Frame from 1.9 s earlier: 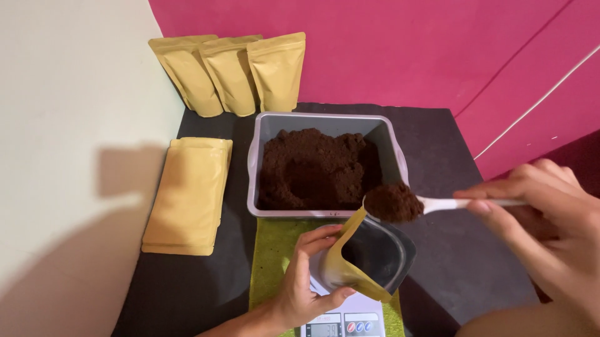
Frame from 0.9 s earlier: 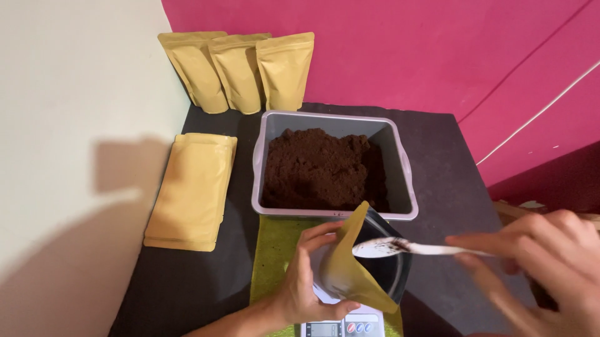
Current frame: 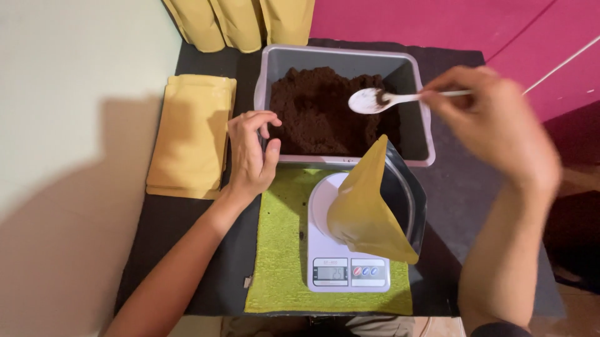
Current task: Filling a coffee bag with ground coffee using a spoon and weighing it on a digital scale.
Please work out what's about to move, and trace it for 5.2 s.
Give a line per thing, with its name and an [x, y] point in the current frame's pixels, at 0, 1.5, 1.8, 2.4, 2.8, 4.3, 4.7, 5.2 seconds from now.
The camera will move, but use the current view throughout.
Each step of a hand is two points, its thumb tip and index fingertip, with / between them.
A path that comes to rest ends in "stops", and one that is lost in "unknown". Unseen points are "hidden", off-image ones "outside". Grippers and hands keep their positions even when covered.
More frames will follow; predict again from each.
white plastic spoon: [403, 98] [362, 100] [396, 94] [429, 101] [475, 128] [495, 132] [336, 130] [326, 141]
left hand: [276, 139]/[276, 119] [298, 190]/[289, 138] [360, 273]/[333, 183] [368, 256]/[339, 175] [365, 251]/[350, 180] [325, 223]/[323, 161] [273, 145]/[273, 118] [273, 144]/[273, 118]
right hand: [426, 99]/[425, 96] [375, 100]/[369, 93] [416, 89]/[412, 97] [455, 102]/[452, 102] [514, 130]/[511, 121] [485, 246]/[538, 133] [356, 132]/[350, 125] [340, 139]/[339, 138]

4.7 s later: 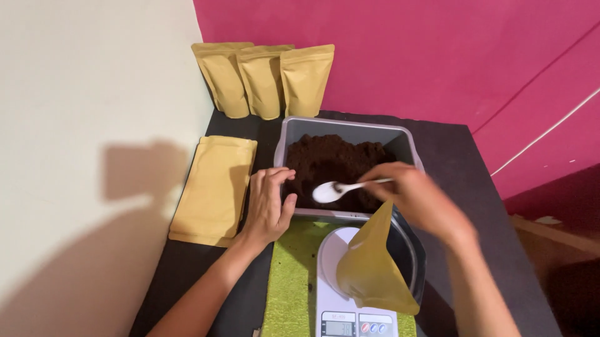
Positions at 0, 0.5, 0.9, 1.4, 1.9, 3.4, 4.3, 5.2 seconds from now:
white plastic spoon: [349, 187] [339, 196] [353, 196] [354, 177] [342, 179] [441, 172] [454, 243] [444, 167]
left hand: [295, 197]/[296, 175] [294, 197]/[295, 175] [295, 197]/[295, 176] [296, 197]/[295, 176] [297, 197]/[296, 176] [380, 307]/[355, 233] [380, 299]/[364, 240] [330, 258]/[324, 211]
right hand: [366, 189]/[361, 183] [352, 194]/[351, 193] [365, 192]/[363, 189] [366, 180]/[366, 175] [350, 186]/[348, 177] [463, 179]/[456, 167] [482, 251]/[471, 234] [468, 179]/[465, 168]

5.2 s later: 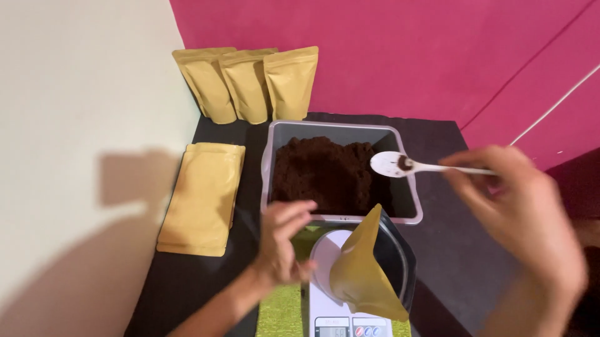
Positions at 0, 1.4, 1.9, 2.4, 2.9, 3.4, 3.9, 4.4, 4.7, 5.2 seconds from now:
white plastic spoon: [427, 167] [333, 185] [329, 177] [336, 195] [332, 170] [321, 174] [325, 188] [330, 191] stops
left hand: [315, 264]/[308, 216] [283, 200]/[279, 178] stops
right hand: [450, 178]/[447, 167] [343, 187]/[343, 184] [348, 180]/[345, 174] [346, 194]/[348, 193] [350, 177]/[349, 172] [339, 178]/[338, 175] [339, 186]/[337, 184] [341, 192]/[341, 189] stops

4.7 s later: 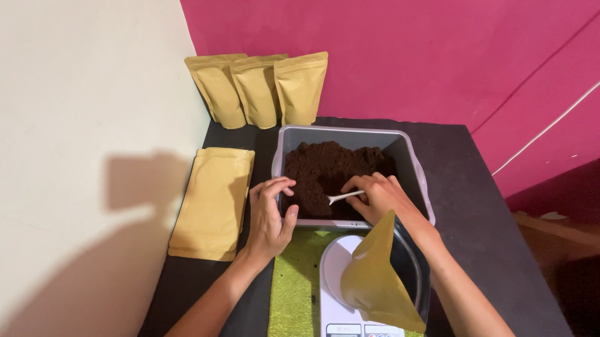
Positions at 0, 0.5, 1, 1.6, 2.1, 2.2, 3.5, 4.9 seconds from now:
white plastic spoon: [341, 197] [341, 195] [349, 186] [332, 175] [333, 196] [331, 196] [344, 177] [326, 179]
right hand: [349, 200]/[347, 196] [350, 198]/[350, 195] [362, 189]/[357, 186] [353, 177]/[348, 175] [344, 197]/[342, 194] [341, 196]/[339, 195] [362, 183]/[362, 181] [348, 180]/[343, 181]

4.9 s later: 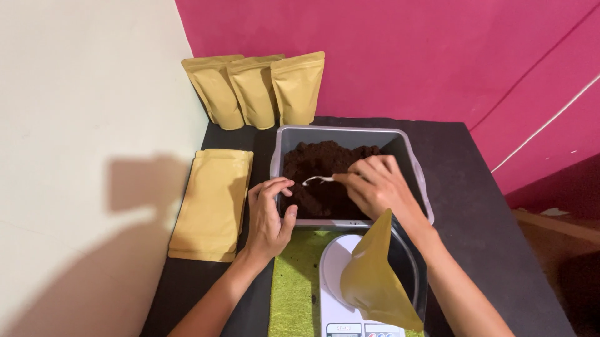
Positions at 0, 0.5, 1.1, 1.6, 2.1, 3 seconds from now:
white plastic spoon: [323, 179] [339, 190] [364, 173] [399, 175] [456, 190] [427, 251]
left hand: [294, 206]/[291, 184] [294, 207]/[291, 185] [341, 280]/[321, 225] [388, 330]/[353, 237] [379, 315]/[359, 244] [377, 308]/[352, 242]
right hand: [346, 179]/[341, 181] [349, 191]/[346, 187] [376, 174]/[371, 168] [417, 175]/[412, 175] [480, 197]/[475, 188] [473, 257]/[463, 252]

